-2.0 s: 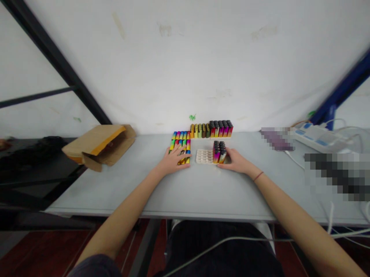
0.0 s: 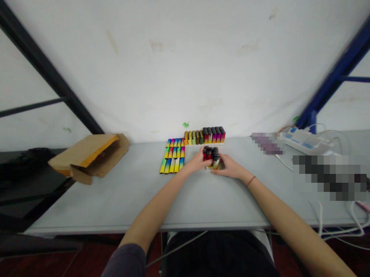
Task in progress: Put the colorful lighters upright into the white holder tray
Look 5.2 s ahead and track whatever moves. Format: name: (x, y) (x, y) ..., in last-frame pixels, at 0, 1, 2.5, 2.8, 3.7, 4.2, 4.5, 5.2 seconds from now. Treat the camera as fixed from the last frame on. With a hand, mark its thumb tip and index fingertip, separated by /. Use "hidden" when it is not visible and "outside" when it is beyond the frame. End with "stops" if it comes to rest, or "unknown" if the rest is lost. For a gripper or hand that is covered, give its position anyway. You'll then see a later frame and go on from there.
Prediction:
bunch of red and pink lighters: (207, 155) (206, 154) (177, 153) (175, 151) (185, 178) (176, 143) stops
pink and gold lighter: hidden hidden hidden (174, 190) (191, 184) (180, 144) (181, 144) hidden
right hand: (212, 171)/(213, 159) (212, 171)/(212, 159) (171, 134)/(169, 138) unknown

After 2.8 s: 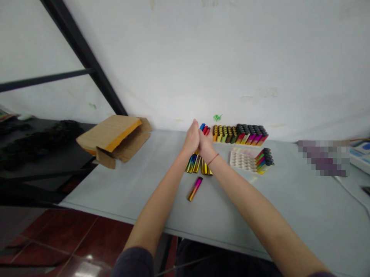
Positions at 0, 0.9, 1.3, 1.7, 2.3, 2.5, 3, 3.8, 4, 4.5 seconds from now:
bunch of red and pink lighters: (199, 145) (213, 182) (201, 136) (202, 135) (199, 134) (199, 134) (204, 134) stops
pink and gold lighter: (195, 189) (216, 186) (203, 137) (204, 136) hidden hidden hidden hidden hidden hidden
left hand: (195, 122)/(198, 121) (196, 160)/(194, 144) (185, 130)/(188, 128) unknown

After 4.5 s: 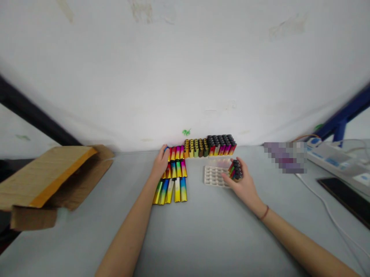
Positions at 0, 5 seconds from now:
white holder tray: (221, 177) (229, 176)
bunch of mixed-color lighters: (236, 171) (173, 167)
left hand: (168, 149)/(168, 145) (152, 159)/(160, 153)
right hand: (224, 174)/(234, 159) (201, 182)/(195, 174)

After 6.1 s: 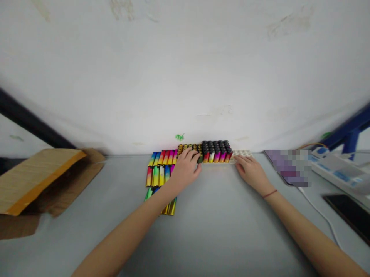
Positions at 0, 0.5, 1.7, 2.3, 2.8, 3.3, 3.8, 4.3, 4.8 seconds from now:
white holder tray: (241, 157) (216, 157) stops
white tray of black-capped lighters: (217, 152) (218, 154) (228, 189) stops
bunch of red and green lighters: (206, 152) (206, 152) hidden hidden (211, 191) (208, 187) (190, 175) (146, 186) (162, 186)
left hand: (199, 163)/(201, 155) (199, 163)/(202, 155) (222, 208)/(220, 171) (214, 204)/(213, 180) (212, 200)/(214, 182) (211, 192)/(210, 181) (196, 176)/(193, 172) (150, 190)/(149, 184) (166, 191)/(161, 178)
right hand: (236, 164)/(233, 157) (222, 157)/(227, 155) (230, 167)/(227, 162) (242, 216)/(234, 176) (229, 203)/(228, 183) (229, 201)/(229, 184) (229, 202)/(231, 177) (179, 234)/(186, 197) (153, 213)/(172, 178)

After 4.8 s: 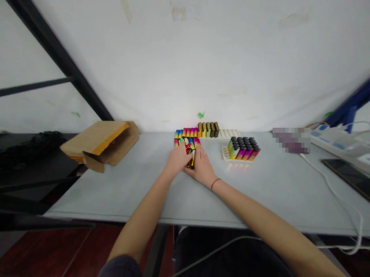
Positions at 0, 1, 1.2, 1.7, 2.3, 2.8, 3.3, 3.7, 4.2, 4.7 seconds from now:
left hand: (190, 154)/(185, 146) (185, 150)/(183, 143) (183, 149)/(182, 141) (185, 147)/(183, 141) (189, 150)/(189, 144) (184, 147)/(180, 142) (180, 142)/(180, 138) (189, 142)/(183, 133) (236, 158)/(235, 141) (232, 154)/(232, 142)
right hand: (181, 168)/(195, 145) (185, 167)/(191, 149) (186, 168)/(190, 151) (183, 165)/(188, 148) (183, 165)/(192, 145) (190, 154)/(197, 146) (191, 161)/(201, 146) (230, 164)/(233, 147) (238, 161)/(241, 140) (236, 161)/(237, 152)

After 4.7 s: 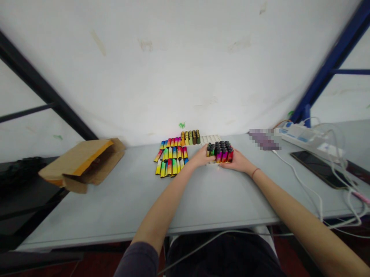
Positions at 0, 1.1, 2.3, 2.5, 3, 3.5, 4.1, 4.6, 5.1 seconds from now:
bunch of green and yellow lighters: (210, 151) (165, 137) (172, 143) (172, 144) (173, 139) stops
bunch of magenta and red lighters: hidden (217, 153) (217, 153) (217, 153) (217, 153) (216, 153) (214, 152) (214, 151) (169, 144)
left hand: (215, 158)/(214, 147) (173, 134)/(170, 136) (175, 141)/(170, 141) (170, 142)/(169, 139) (180, 138)/(179, 135) (224, 166)/(219, 152) (219, 159)/(216, 152) (219, 152)/(215, 148) (174, 147)/(170, 148)

